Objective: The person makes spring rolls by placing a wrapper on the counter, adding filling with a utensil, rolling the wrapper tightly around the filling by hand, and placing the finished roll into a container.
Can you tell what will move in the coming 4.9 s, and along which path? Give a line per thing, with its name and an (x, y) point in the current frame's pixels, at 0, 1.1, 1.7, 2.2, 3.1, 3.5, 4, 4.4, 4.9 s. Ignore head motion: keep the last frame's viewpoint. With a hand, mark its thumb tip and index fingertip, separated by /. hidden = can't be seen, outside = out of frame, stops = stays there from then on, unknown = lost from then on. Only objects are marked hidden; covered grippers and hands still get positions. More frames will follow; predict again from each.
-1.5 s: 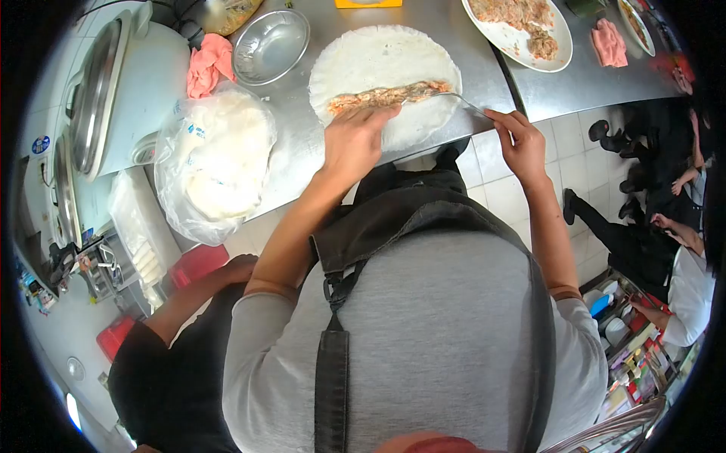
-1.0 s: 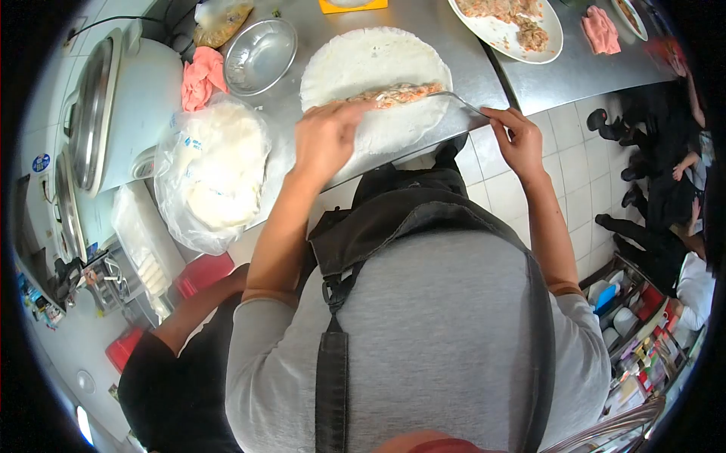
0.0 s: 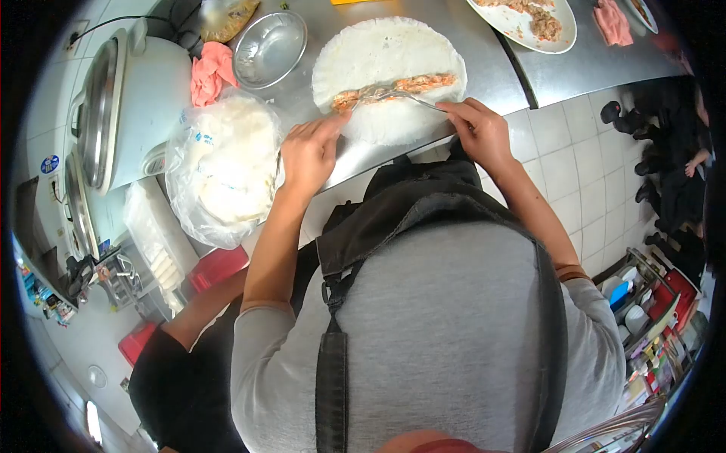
metal spoon: (357, 101) (325, 100) (378, 101) (374, 93) (395, 99) (401, 93) (396, 87) (341, 106) (343, 94)
metal fork: (417, 99) (390, 114) (433, 98) (432, 105) (474, 89) (453, 91) (472, 93) (433, 100) (413, 102)
left hand: (334, 131)/(348, 116) (309, 128)/(316, 112) (351, 129)/(364, 112) (355, 114)/(365, 97) (370, 125)/(385, 110) (381, 114)/(395, 99) (372, 104)/(382, 89) (328, 124)/(336, 106) (323, 115)/(333, 97)
right hand: (451, 115)/(440, 104) (436, 130)/(416, 118) (464, 117)/(454, 104) (468, 123)/(457, 111) (509, 111)/(501, 101) (488, 111)/(478, 99) (502, 111)/(492, 101) (466, 116)/(456, 104) (448, 119)/(436, 107)

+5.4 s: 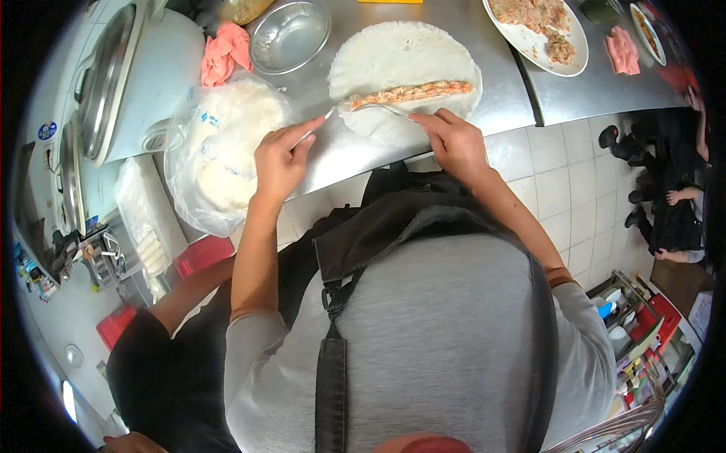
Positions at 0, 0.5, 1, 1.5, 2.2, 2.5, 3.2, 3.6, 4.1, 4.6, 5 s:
metal spoon: (328, 114) (479, 21) (512, 26) stops
metal fork: (394, 110) (544, 63) (558, 67) stops
left hand: (312, 140)/(322, 121) (456, 32)/(463, 23) (456, 54)/(454, 41) (417, 99)/(417, 87) (369, 115)/(368, 95) (362, 117)/(364, 95) (370, 122)/(373, 97) (354, 117)/(356, 95) (353, 70)/(344, 63) (361, 58)/(350, 36) (351, 79)/(340, 56)
right hand: (429, 128)/(416, 117) (554, 99)/(549, 77) (569, 85)/(572, 72) (478, 76)/(482, 73) (484, 93)/(482, 85) (485, 93)/(484, 85) (399, 142)/(395, 137) (397, 143)/(396, 140) (476, 64)/(481, 58) (455, 52)/(447, 46) (486, 69)/(475, 49)

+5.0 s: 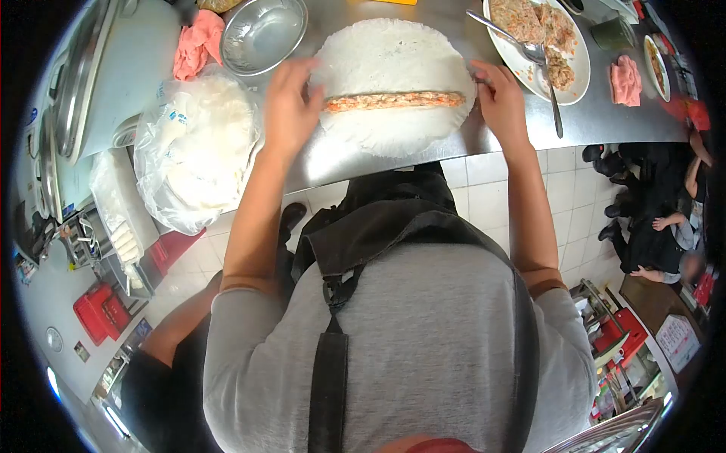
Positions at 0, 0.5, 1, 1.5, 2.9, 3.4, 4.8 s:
left hand: (324, 86)/(315, 60) (350, 143)/(352, 135) (260, 40)/(283, 22) (248, 36)/(271, 36) (242, 24)/(250, 27) (420, 68)/(457, 75) (413, 42)/(455, 39)
right hand: (474, 86)/(466, 63) (412, 147)/(412, 138) (468, 94)/(474, 90) (472, 104)/(475, 91) (326, 36)/(327, 23) (476, 98)/(483, 91) (460, 116)/(461, 94)

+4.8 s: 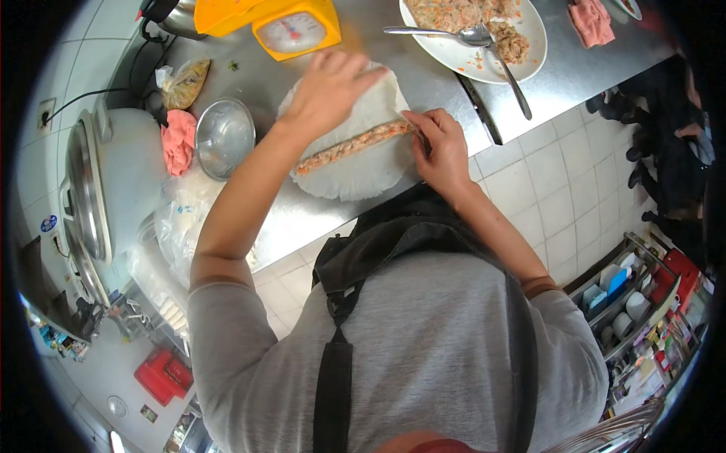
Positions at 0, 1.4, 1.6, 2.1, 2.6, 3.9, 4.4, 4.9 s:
round white spring roll wrapper: (349, 130) (348, 134) (348, 133) (344, 132) (333, 138) (344, 131) (338, 134) (345, 128)
left hand: (346, 85)/(383, 64) (345, 86)/(379, 62) (335, 90)/(361, 59) (205, 147)/(212, 122) (208, 138)/(217, 136) (265, 166)/(284, 141) (269, 173)/(274, 165) (283, 164)/(283, 155)
right hand: (417, 138)/(409, 117) (396, 125)/(398, 115) (395, 124)/(396, 115) (389, 118)/(392, 103) (334, 177)/(322, 166) (326, 230)/(302, 232) (322, 226)/(299, 229) (302, 203)/(284, 184)

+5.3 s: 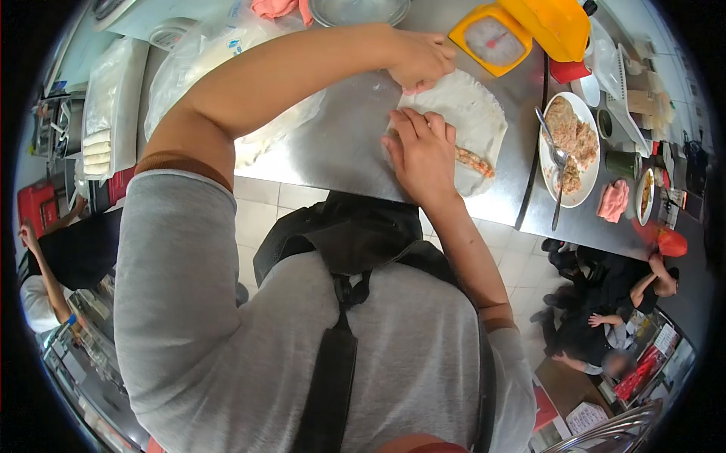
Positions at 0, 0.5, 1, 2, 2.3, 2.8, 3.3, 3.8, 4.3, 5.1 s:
left hand: (403, 91)/(407, 89) (391, 88)/(415, 86) (392, 72)/(433, 68) outside (428, 73)/(457, 79) (433, 91)/(466, 81) (444, 98)/(480, 95) (453, 109)/(479, 95) (467, 140)/(476, 106) (475, 131)/(481, 97)
right hand: (385, 142)/(396, 115) (384, 138)/(401, 114) (384, 133)/(399, 114) (513, 172)/(512, 162) (513, 171)/(513, 161) (513, 173)/(513, 166) stops

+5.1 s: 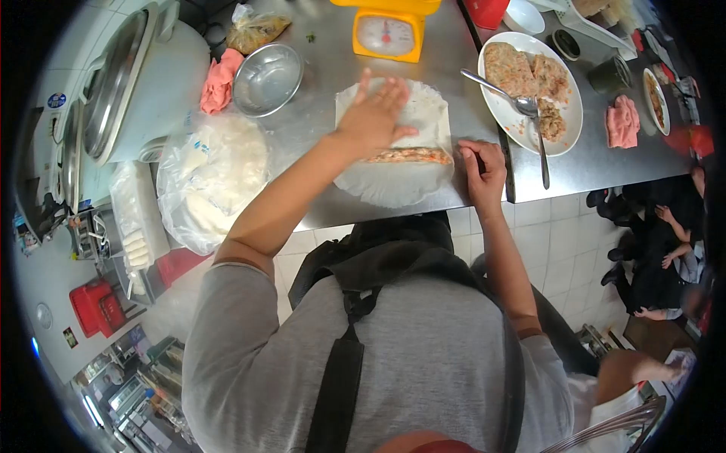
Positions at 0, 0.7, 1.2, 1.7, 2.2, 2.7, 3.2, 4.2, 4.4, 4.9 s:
round white spring roll wrapper: (395, 142) (397, 140) (394, 140) (391, 141) (389, 141) (394, 142) (390, 143) (372, 151) stops
left hand: (412, 126)/(406, 91) (398, 149)/(398, 108) (388, 156)/(382, 112) (381, 153)/(384, 117) (361, 113)/(365, 75) (426, 128)/(419, 87) (381, 141)/(387, 126) (324, 191)/(333, 179) stops
right hand: (464, 149)/(463, 144) (465, 149)/(464, 145) (465, 150)/(464, 144) (465, 150)/(463, 144) (464, 149)/(463, 144) (461, 149)/(460, 145) (461, 150)/(461, 146) (449, 182)/(442, 171) (449, 183)/(441, 168) (441, 187)/(440, 170)

